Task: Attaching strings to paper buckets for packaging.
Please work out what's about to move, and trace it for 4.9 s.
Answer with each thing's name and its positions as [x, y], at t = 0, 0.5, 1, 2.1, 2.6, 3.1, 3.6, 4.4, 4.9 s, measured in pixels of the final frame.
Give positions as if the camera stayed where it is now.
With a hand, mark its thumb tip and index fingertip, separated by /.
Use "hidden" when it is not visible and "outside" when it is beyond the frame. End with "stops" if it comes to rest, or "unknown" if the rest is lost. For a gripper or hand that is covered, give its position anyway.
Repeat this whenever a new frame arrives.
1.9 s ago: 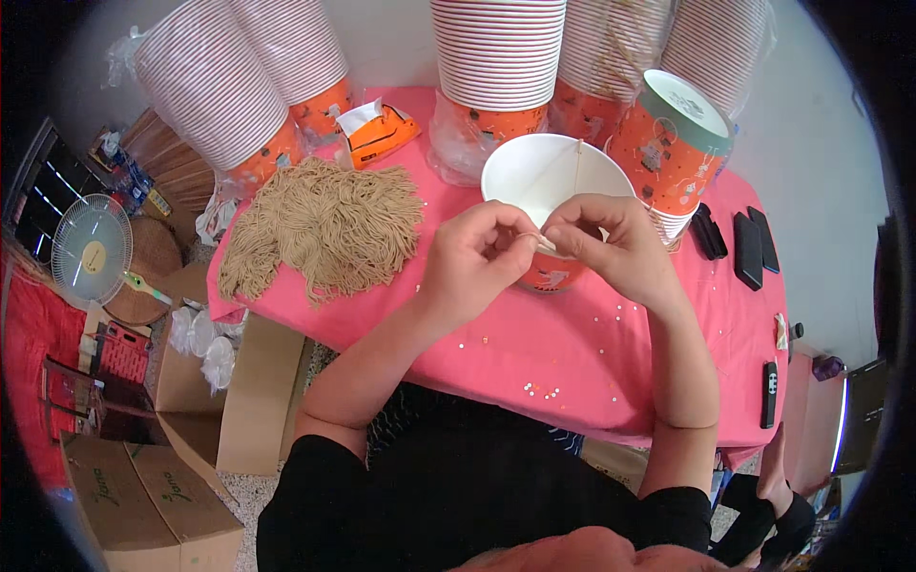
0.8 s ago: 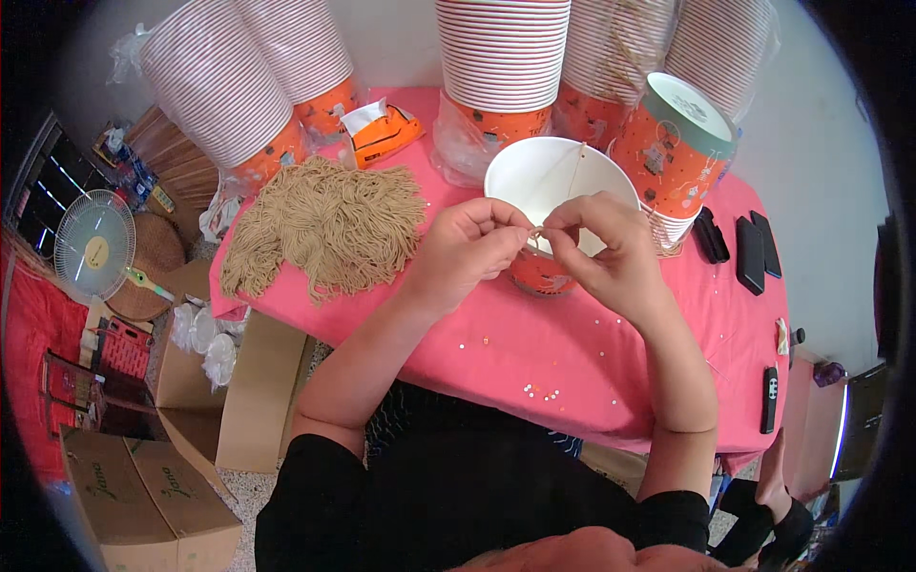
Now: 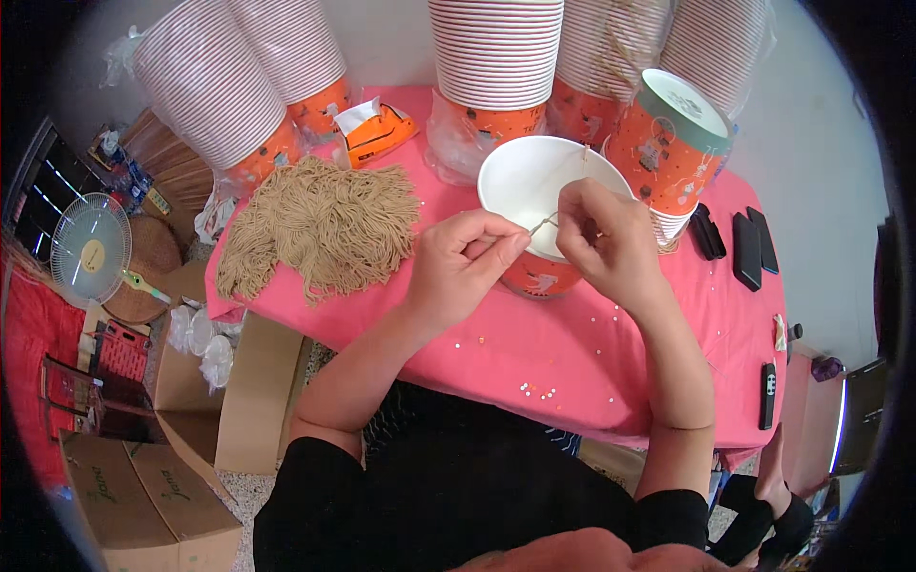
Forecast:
orange paper bucket: [547, 206] [558, 198] [564, 227] [583, 236] [538, 188] [604, 159] [703, 77] [671, 145] [648, 131]
tan string: [545, 222] [556, 228] [556, 220] [591, 199] [584, 239] [667, 173] [731, 119] [661, 124] [661, 124]
left hand: [515, 243]/[514, 234] [546, 237]/[545, 223] [516, 244]/[516, 235] [502, 262]/[518, 220] [492, 235]/[481, 217] [484, 215]/[476, 172] [502, 258]/[506, 250] [509, 275]/[511, 269] [506, 275]/[509, 267]
right hand: [567, 223]/[570, 215] [566, 234]/[574, 221] [595, 222]/[596, 204] [654, 179]/[659, 173] [643, 284]/[643, 245] [685, 252]/[698, 181] [769, 49]/[768, 88] [727, 113]/[726, 148] outside

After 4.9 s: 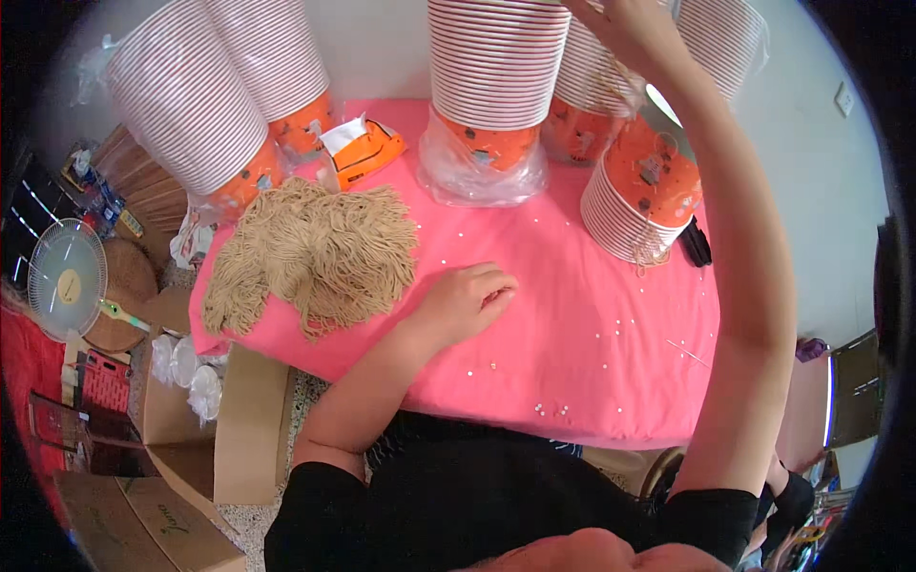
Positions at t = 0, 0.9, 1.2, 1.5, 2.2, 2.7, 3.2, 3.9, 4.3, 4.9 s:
orange paper bucket: hidden outside outside [544, 205] [549, 225] [543, 227] [545, 214] [544, 218] [555, 219] [551, 229]
left hand: [513, 296]/[515, 288] [516, 291]/[516, 284] [524, 298]/[522, 292] [455, 284]/[448, 283] [425, 250]/[420, 248] [497, 268]/[491, 257] [519, 262]/[505, 249] [509, 265]/[504, 255] [500, 267]/[497, 261] [514, 308]/[508, 308]
right hand: [593, 7]/outside outside outside [614, 232]/[626, 185] [601, 245]/[610, 219] [592, 258]/[594, 227] [542, 278]/[537, 265] [544, 282]/[533, 271] [547, 278]/[548, 253] [598, 200]/[605, 178]

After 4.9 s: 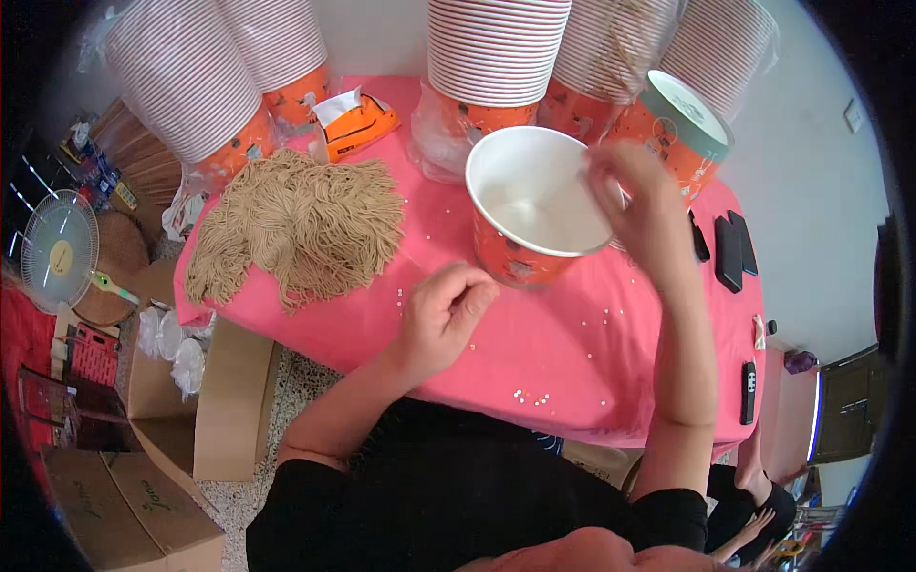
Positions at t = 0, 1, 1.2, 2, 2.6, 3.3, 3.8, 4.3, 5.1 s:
orange paper bucket: [535, 207] [548, 223] [548, 225] [563, 258] [561, 308] [527, 250] [532, 249] [534, 243] [535, 239]
tan string: hidden [412, 250] [413, 251] [436, 288] hidden hidden hidden [394, 268] [396, 279]
left hand: [493, 288]/[487, 287] [513, 284]/[509, 241] [512, 283]/[505, 241] [558, 349]/[576, 310] [522, 206]/[534, 206] [451, 177]/[461, 178] [420, 253]/[437, 247] [452, 294]/[454, 294] [467, 309]/[457, 301]
right hand: [585, 180]/[593, 158] [583, 167]/[582, 159] [586, 170]/[592, 166] [571, 183]/[575, 178] [545, 226]/[548, 206] [571, 187]/[558, 161] [580, 200]/[582, 176] [518, 327]/[514, 294] [531, 306]/[530, 286]

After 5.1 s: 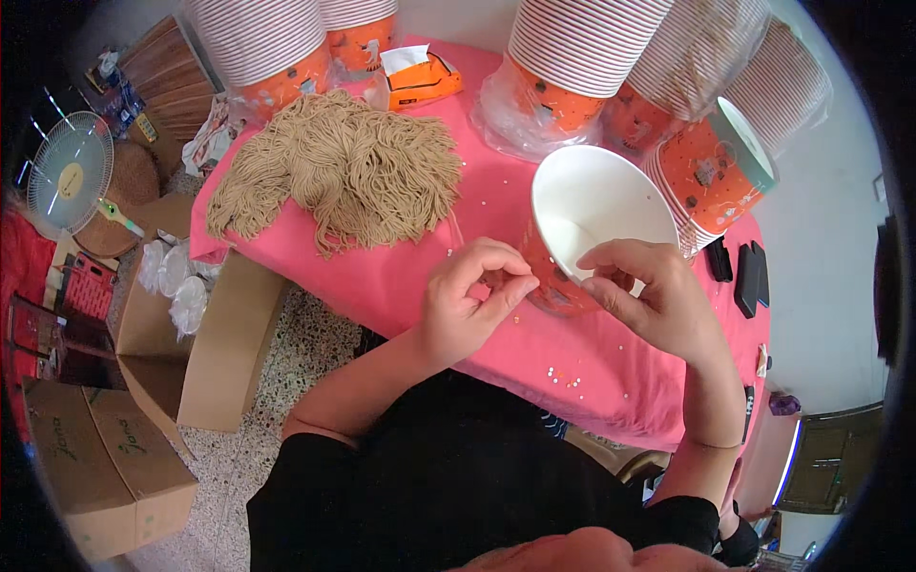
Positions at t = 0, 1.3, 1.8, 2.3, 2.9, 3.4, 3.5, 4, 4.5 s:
tan string: [461, 236] [535, 269] [547, 263] [545, 260] [582, 217] [568, 245] [572, 241] [553, 241] [589, 238]
left hand: [528, 279]/[522, 269] [526, 278]/[521, 271] [537, 269]/[529, 262] [545, 267]/[538, 258] [401, 204]/[402, 192] [456, 221]/[473, 212] [484, 222]/[496, 217] [544, 188]/[551, 176] [514, 170]/[518, 144]
right hand: [592, 286]/[593, 267] [594, 281]/[600, 269] [590, 265]/[592, 257] [586, 253]/[588, 243] [780, 224]/[782, 226] [751, 281]/[751, 275] [729, 275]/[731, 260] [640, 262]/[638, 254] [678, 263]/[681, 258]

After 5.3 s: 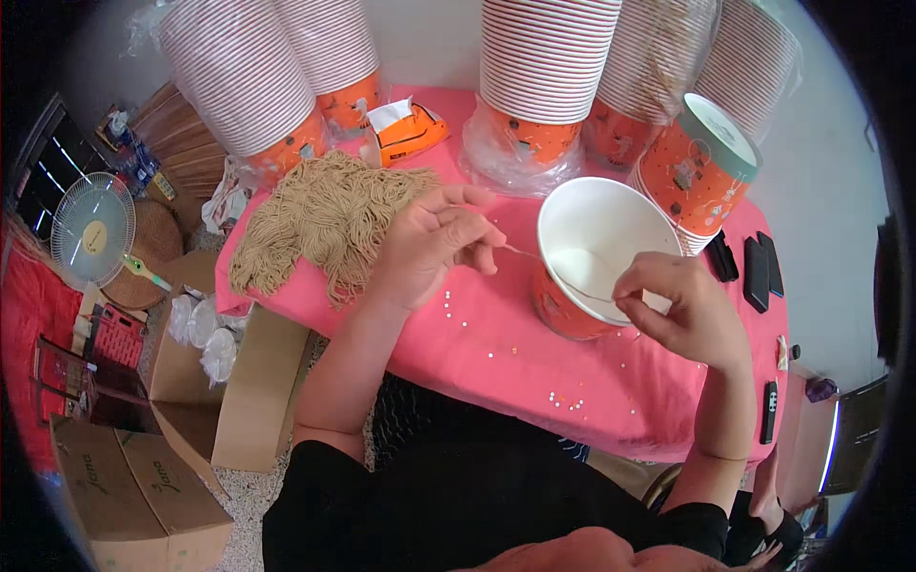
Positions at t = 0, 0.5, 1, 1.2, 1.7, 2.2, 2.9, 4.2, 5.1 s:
tan string: [561, 277] [561, 271] [562, 264] [571, 264] [572, 254] [558, 237] [583, 240] [563, 271] [560, 268]
left hand: [468, 218]/[481, 192] [518, 211]/[509, 160] [526, 229]/[530, 224] [551, 241]/[551, 236] [555, 249]/[556, 251] [550, 233]/[554, 240] [533, 244]/[539, 235] [541, 262]/[548, 251] [546, 260]/[547, 251]
right hand: [630, 303]/[625, 302] [547, 278]/[529, 254] [596, 251]/[591, 219] [597, 245]/[587, 215] [595, 207]/[593, 189] [575, 256]/[576, 242] [614, 239]/[619, 230] [562, 256]/[573, 241] [558, 249]/[572, 240]

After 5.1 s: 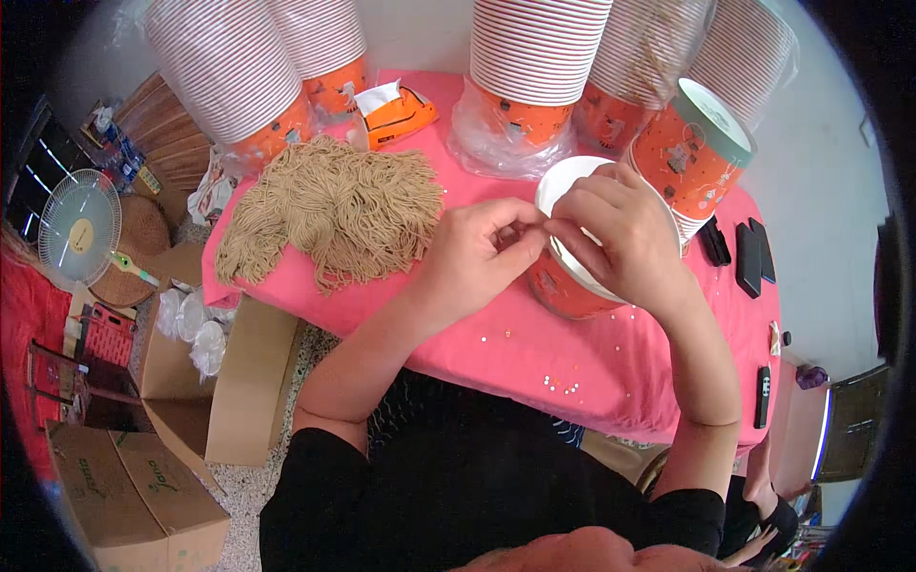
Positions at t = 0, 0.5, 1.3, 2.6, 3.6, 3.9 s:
tan string: [557, 250] [568, 263] [541, 231] [573, 217] [621, 187] [625, 184]
left hand: [541, 241]/[543, 233] [537, 232]/[538, 218] [519, 219]/[526, 223] [542, 217]/[540, 204] [549, 258]/[550, 251] [540, 264]/[535, 248]
right hand: [555, 230]/[570, 221] [548, 223]/[560, 234] [554, 232]/[550, 221] [597, 216]/[603, 208] [700, 115]/[689, 148] [689, 137]/[667, 151]

